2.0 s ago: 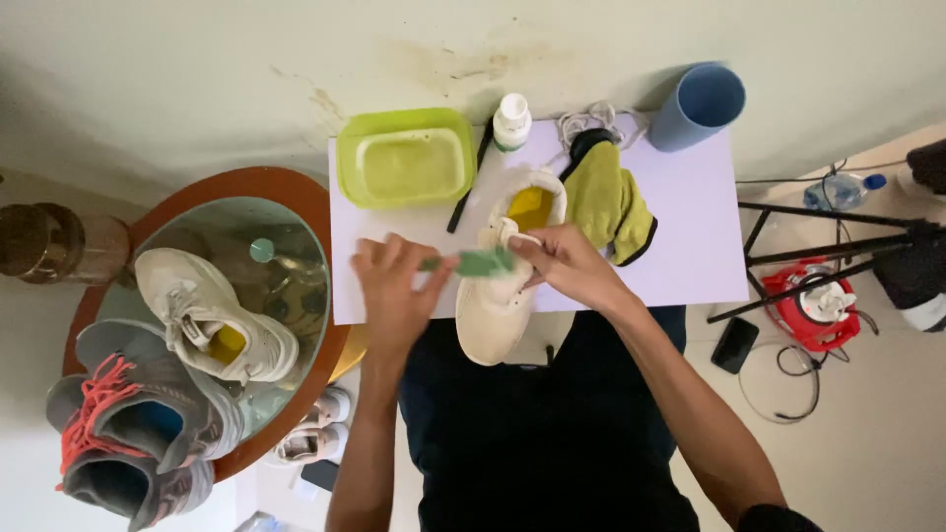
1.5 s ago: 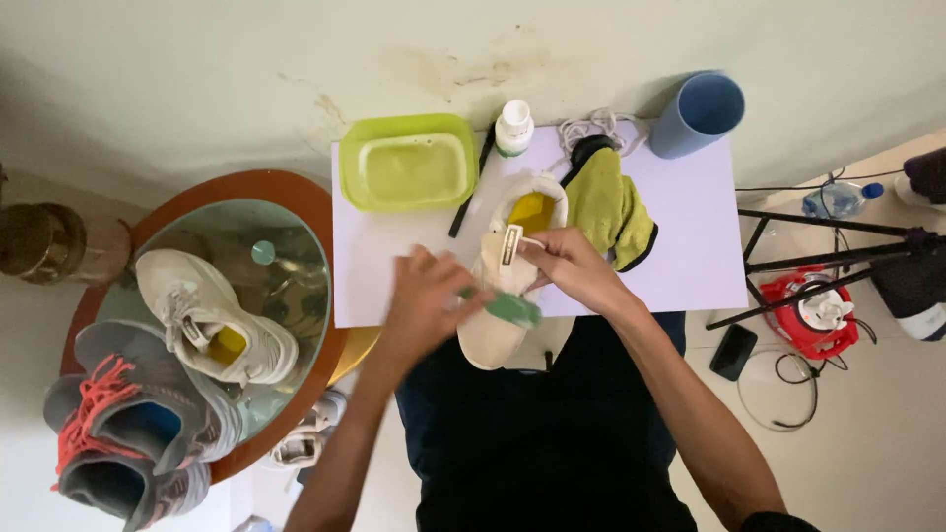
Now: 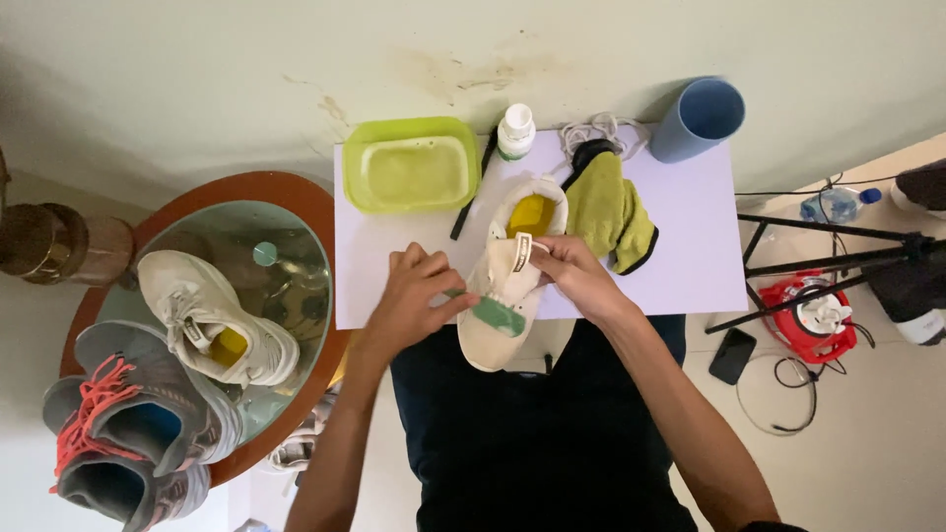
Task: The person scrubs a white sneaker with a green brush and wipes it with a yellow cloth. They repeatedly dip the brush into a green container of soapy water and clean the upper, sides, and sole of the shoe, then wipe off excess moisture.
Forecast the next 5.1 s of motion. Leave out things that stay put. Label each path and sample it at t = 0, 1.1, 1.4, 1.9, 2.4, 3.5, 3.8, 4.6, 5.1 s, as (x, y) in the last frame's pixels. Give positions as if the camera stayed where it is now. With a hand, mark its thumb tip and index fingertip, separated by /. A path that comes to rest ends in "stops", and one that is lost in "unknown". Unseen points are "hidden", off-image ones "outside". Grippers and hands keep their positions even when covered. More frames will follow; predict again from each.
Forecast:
green brush: (486, 310) (506, 287) (505, 280) (464, 283) (472, 297) (497, 259) (497, 255) (470, 250) (482, 250)
left hand: (473, 289)/(456, 288) (496, 285)/(476, 286) (501, 275)/(477, 278) (449, 277)/(431, 282) (456, 290)/(445, 289) (486, 254)/(463, 262) (483, 252)/(464, 261) (451, 245)/(438, 259) (464, 245)/(454, 263)
right hand: (525, 247)/(514, 264) (535, 246)/(530, 270) (534, 241)/(529, 267) (530, 236)/(520, 266) (533, 233)/(519, 264) (530, 233)/(509, 248) (531, 230)/(503, 243) (518, 261)/(497, 247) (509, 267)/(504, 249)

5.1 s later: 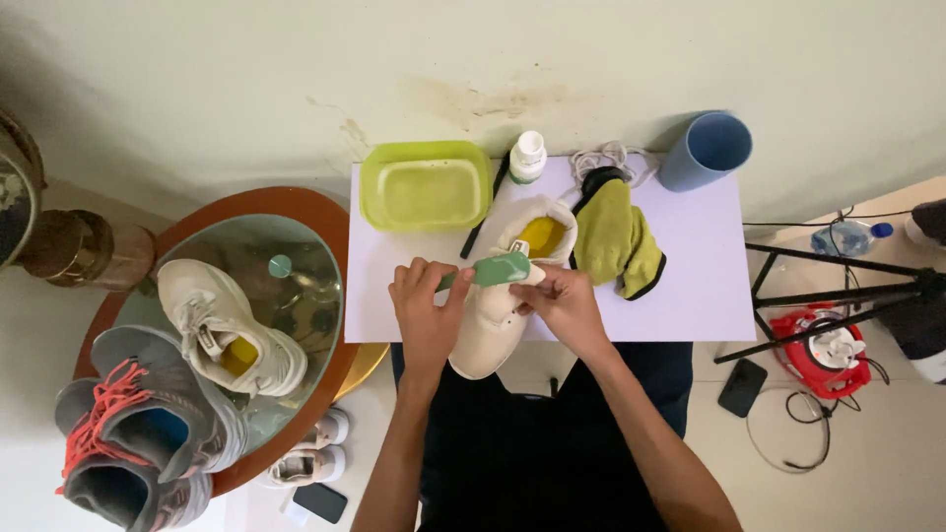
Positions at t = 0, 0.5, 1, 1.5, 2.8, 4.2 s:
green brush: (488, 272) (498, 304) (510, 255) (521, 272) (521, 296) (450, 301)
left hand: (470, 267)/(460, 284) (485, 304)/(463, 304) (500, 252)/(479, 267) (515, 295)/(500, 277) (508, 318)/(500, 321) (437, 330)/(435, 323)
right hand: (514, 289)/(510, 271) (534, 264)/(528, 289) (541, 256)/(519, 286) (546, 263)/(526, 301) (556, 263)/(537, 294) (540, 262)/(525, 270)

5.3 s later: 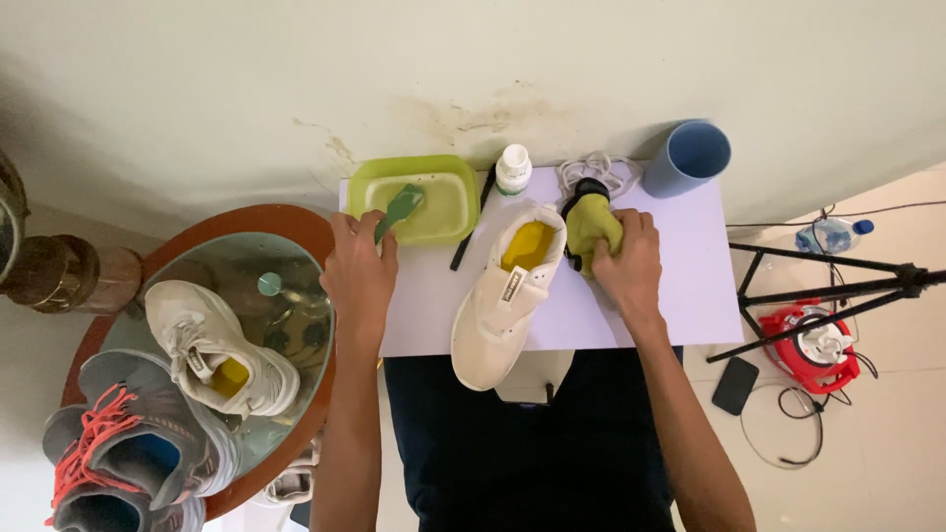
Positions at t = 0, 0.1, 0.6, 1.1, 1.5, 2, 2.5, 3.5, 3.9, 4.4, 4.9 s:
yellow cloth with black trim: (594, 228) (607, 221) (587, 264) (569, 289) (425, 317) (459, 278) (446, 273) (430, 262) (417, 269) (619, 247) (597, 264)
left hand: (389, 236)/(381, 222) (392, 237)/(382, 221) (392, 241)/(362, 208) (518, 377)/(497, 241) (427, 323)/(397, 291) (480, 261)/(467, 257) (450, 260)/(437, 248) (434, 255)/(412, 244) (392, 258)/(355, 241) (555, 284)/(552, 234) (492, 314)/(499, 301)
right hand: (609, 246)/(612, 219) (625, 242)/(628, 214) (613, 269)/(618, 253) (562, 292)/(589, 235) (496, 293)/(487, 240) (499, 266)/(482, 275) (518, 286)/(516, 330) (510, 284)/(496, 328) (529, 286)/(517, 250) (634, 238)/(622, 203) (566, 231)/(574, 198)

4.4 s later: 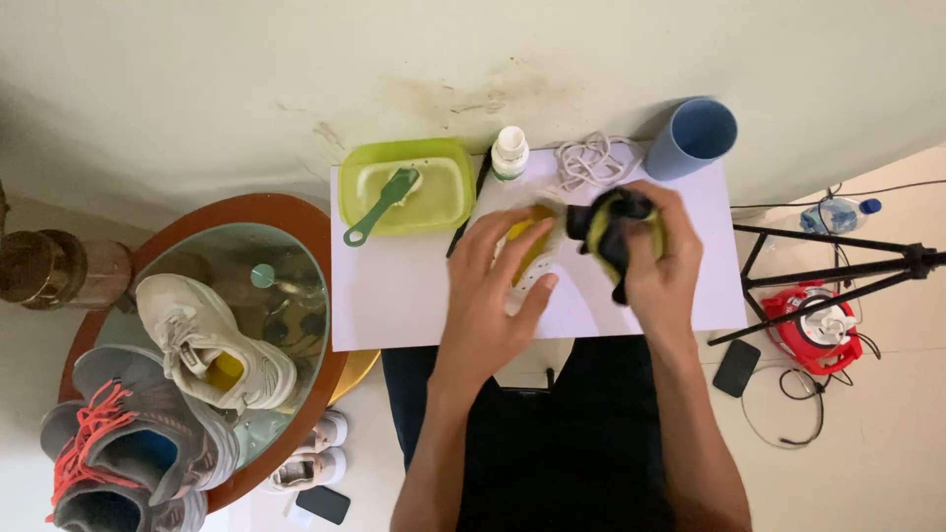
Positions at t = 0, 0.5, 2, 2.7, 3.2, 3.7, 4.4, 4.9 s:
white sneaker with yellow insole: (514, 281) (512, 284) (597, 276) (590, 260) (554, 272) (552, 276) (532, 276) (528, 276)
yellow cloth with black trim: (621, 233) (597, 251) (630, 235) stops
left hand: (553, 274)/(550, 220) (489, 304)/(496, 291) (556, 309)/(514, 245) (537, 277)/(540, 226) (508, 274)/(511, 253) (504, 277)/(527, 247) (474, 281)/(475, 253) (383, 227)/(373, 212)
right hand: (636, 223)/(624, 187) (566, 216)/(574, 181) (612, 340)/(663, 323) (562, 334)/(633, 219) (545, 296)/(573, 232) (572, 283)/(535, 251) (494, 314)/(498, 283) (498, 291)/(515, 290)

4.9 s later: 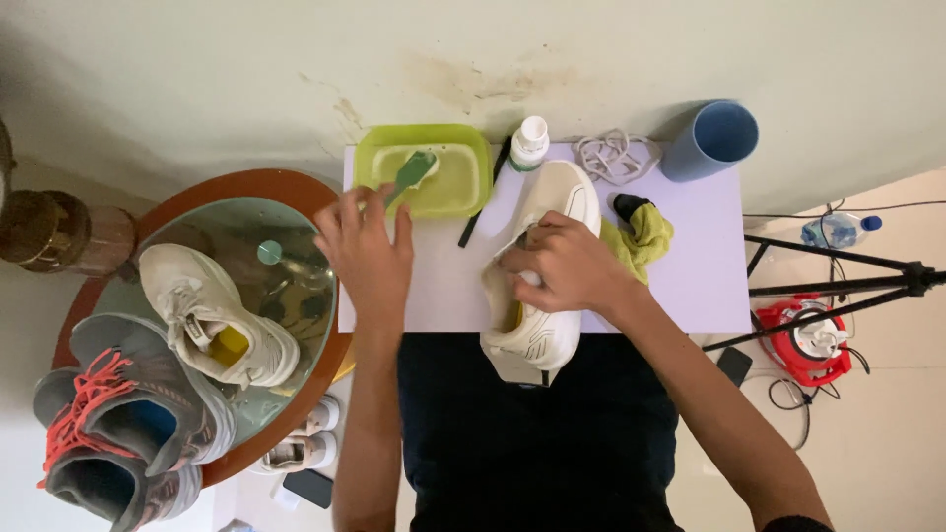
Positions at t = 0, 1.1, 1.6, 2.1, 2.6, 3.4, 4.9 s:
green brush: (405, 180) (400, 192) (492, 302) (501, 306) (492, 292) (486, 285) (511, 314)
left hand: (400, 209)/(391, 192) (386, 219)/(388, 205) (486, 290)/(457, 309) (500, 295)/(472, 316) (480, 290)/(461, 303) (461, 280)/(448, 307) (489, 292)/(469, 321)
right hand: (512, 280)/(528, 280) (509, 275)/(526, 280) (528, 265)/(522, 262) (531, 262)/(500, 243) (524, 259)/(504, 256) (528, 258)/(506, 261) (543, 257)/(497, 224)

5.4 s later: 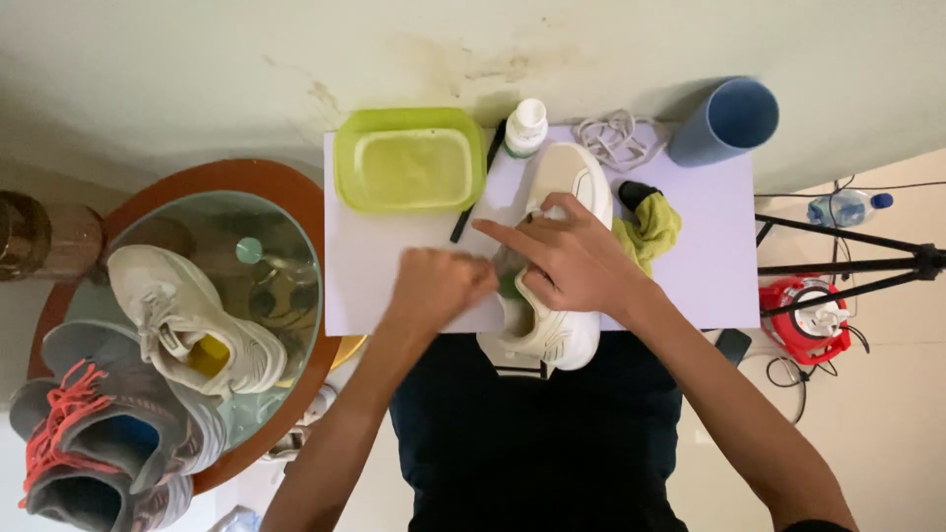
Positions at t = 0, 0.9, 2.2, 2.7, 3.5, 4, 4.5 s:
green brush: (507, 284) (510, 280) (504, 318) (526, 307) (511, 284) (505, 328) (498, 329)
left hand: (495, 276)/(477, 283) (488, 269)/(467, 285) (481, 301)/(452, 316) (524, 280)/(498, 285) (495, 255)/(480, 273) (485, 306)/(449, 333) (480, 316)/(449, 347)
right hand: (534, 262)/(482, 224) (530, 266)/(486, 227) (543, 264)/(499, 230) (548, 263)/(497, 207) (551, 256)/(500, 198) (543, 258)/(492, 203) (544, 258)/(495, 205)

